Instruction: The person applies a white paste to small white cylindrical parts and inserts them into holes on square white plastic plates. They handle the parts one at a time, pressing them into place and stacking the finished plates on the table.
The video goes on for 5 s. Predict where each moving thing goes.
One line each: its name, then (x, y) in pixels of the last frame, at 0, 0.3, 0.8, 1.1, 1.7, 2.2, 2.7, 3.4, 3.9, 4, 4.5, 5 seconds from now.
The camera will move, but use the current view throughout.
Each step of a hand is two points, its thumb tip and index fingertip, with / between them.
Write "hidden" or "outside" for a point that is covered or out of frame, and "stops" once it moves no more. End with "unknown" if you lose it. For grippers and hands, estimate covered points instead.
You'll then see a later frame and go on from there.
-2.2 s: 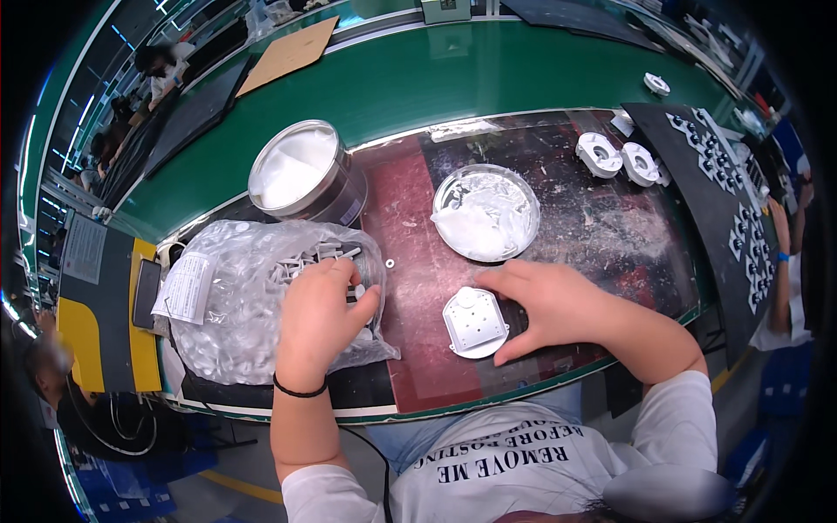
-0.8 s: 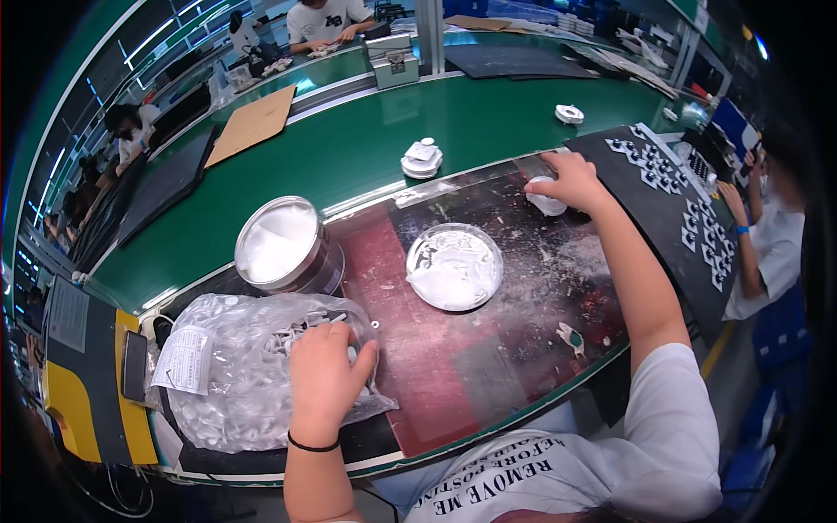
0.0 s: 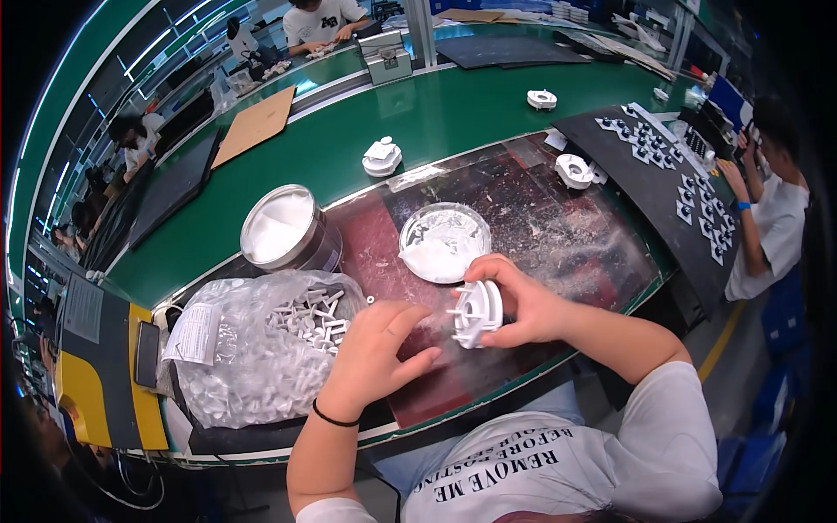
white round plastic housing: (476, 314) (459, 352) (459, 358) (459, 361) (459, 364) (459, 362) (459, 362) (458, 360) (453, 357) (453, 357) (457, 355) (461, 354)
white round plastic housing: (541, 99) (541, 99) (541, 99) (541, 99) (541, 99) (541, 99) (541, 99) (541, 99) (541, 99) (541, 99) (541, 99) (382, 140)
square white plate with black knob: hidden hidden (645, 152) (639, 152) (628, 154) (481, 301) (453, 329) (460, 354) (450, 354) (451, 354) (455, 352) (460, 351)
left hand: (430, 351)/(424, 310) (446, 370)/(435, 312) (463, 392)/(464, 328) (463, 398)/(461, 323) (466, 403)/(460, 328) (449, 355)/(448, 332) (437, 347)/(436, 339) (451, 382)/(438, 306) (458, 387)/(453, 304) (459, 387)/(454, 304) (461, 387)/(456, 303) (410, 348)/(390, 307)
right hand: (484, 339)/(466, 278) (476, 369)/(470, 351) (565, 258)/(562, 231) (634, 160)/(648, 159) (624, 159)/(642, 155) (501, 325)/(502, 285) (479, 344)/(459, 306) (477, 374)/(468, 345) (473, 382)/(463, 363) (474, 381)/(466, 363) (473, 373)/(471, 355) (392, 150)/(392, 129)

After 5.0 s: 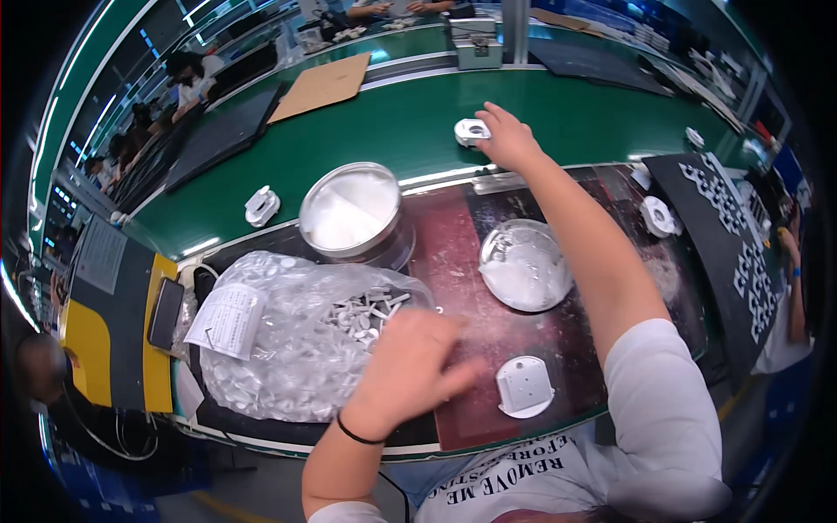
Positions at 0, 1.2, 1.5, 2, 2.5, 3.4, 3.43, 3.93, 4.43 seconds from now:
white round plastic housing: (472, 132) (623, 206) stops
small white pin with round head: hidden (514, 371) (612, 280) (596, 277) (601, 275) (614, 272) (614, 272) (577, 317) (529, 359)
left hand: (475, 373)/(464, 325) (506, 389)/(494, 355) (495, 379)/(480, 314) (488, 378)/(490, 326) unknown
right hand: (480, 145)/(483, 122) (533, 374)/(518, 364) (577, 284)/(575, 274) (576, 281)/(575, 272) (578, 273)/(576, 268) (586, 274)/(580, 263) (587, 274)/(581, 264) (559, 332)/(552, 316) (528, 371)/(516, 357)

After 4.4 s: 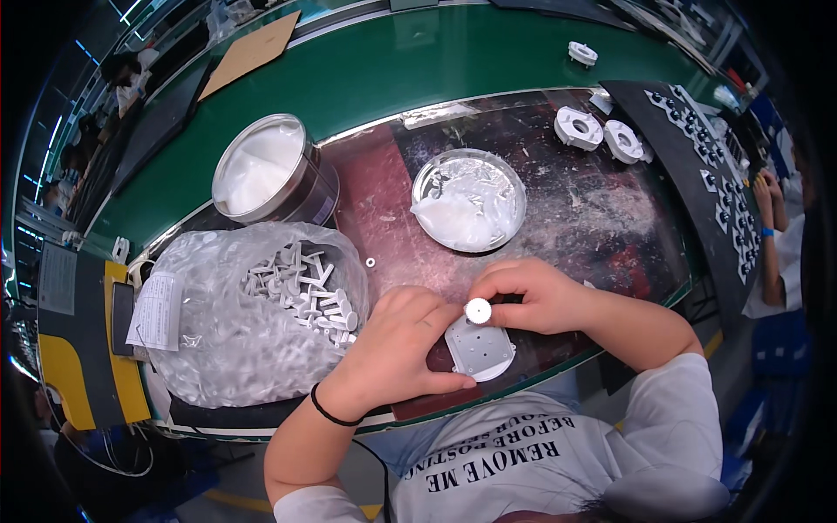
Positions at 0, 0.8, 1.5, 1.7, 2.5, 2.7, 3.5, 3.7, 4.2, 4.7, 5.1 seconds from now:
white round plastic housing: (480, 349) (482, 345) (411, 144) (407, 76) (325, 90) stops
white round plastic housing: (582, 54) (582, 54) (582, 54) (582, 54) (494, 48) (469, 50) (497, 356) (503, 361) (518, 357) (499, 360) (492, 353)
square white plate with black knob: (480, 346) (482, 343) (409, 132) (405, 63) (322, 81) stops
square white plate with black knob: (709, 181) (709, 181) (709, 181) (709, 181) (709, 181) (709, 181) (709, 181) (709, 181) (709, 181) (704, 177) (680, 184)
small white pin with round head: (477, 311) (476, 318) (350, 80) (380, 38) (323, 67) stops
left hand: (463, 380)/(461, 310) (473, 384)/(469, 310) (452, 331)/(402, 255) (457, 330)/(424, 260) (448, 321)/(428, 270) (448, 321)/(441, 280) (485, 381)/(486, 278) (485, 387)/(495, 287) (483, 384)/(509, 351) stops
right hand: (482, 323)/(466, 307) (526, 328)/(511, 311) (454, 137)/(444, 140) (439, 74)/(443, 82) (503, 68)/(505, 50) (485, 55)/(487, 51) (524, 348)/(509, 335) (526, 347)/(507, 330) (496, 303)/(485, 287) (698, 184)/(718, 172) (678, 196)/(693, 178)

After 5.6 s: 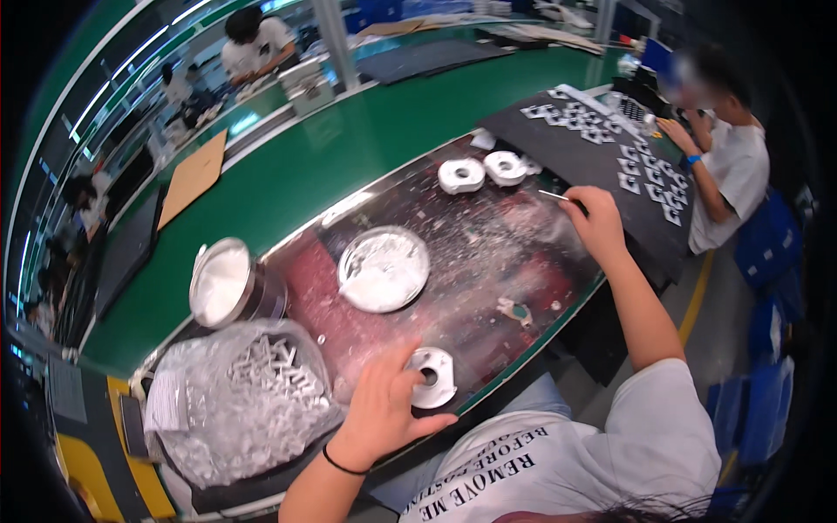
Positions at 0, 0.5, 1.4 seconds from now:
square white plate with black knob: (555, 195) (444, 362) (444, 365)
left hand: (444, 414)/(425, 364) (447, 400)/(418, 336) (453, 401)/(411, 331)
right hand: (562, 209)/(569, 208) (455, 350)/(454, 336) (451, 358)/(452, 336)

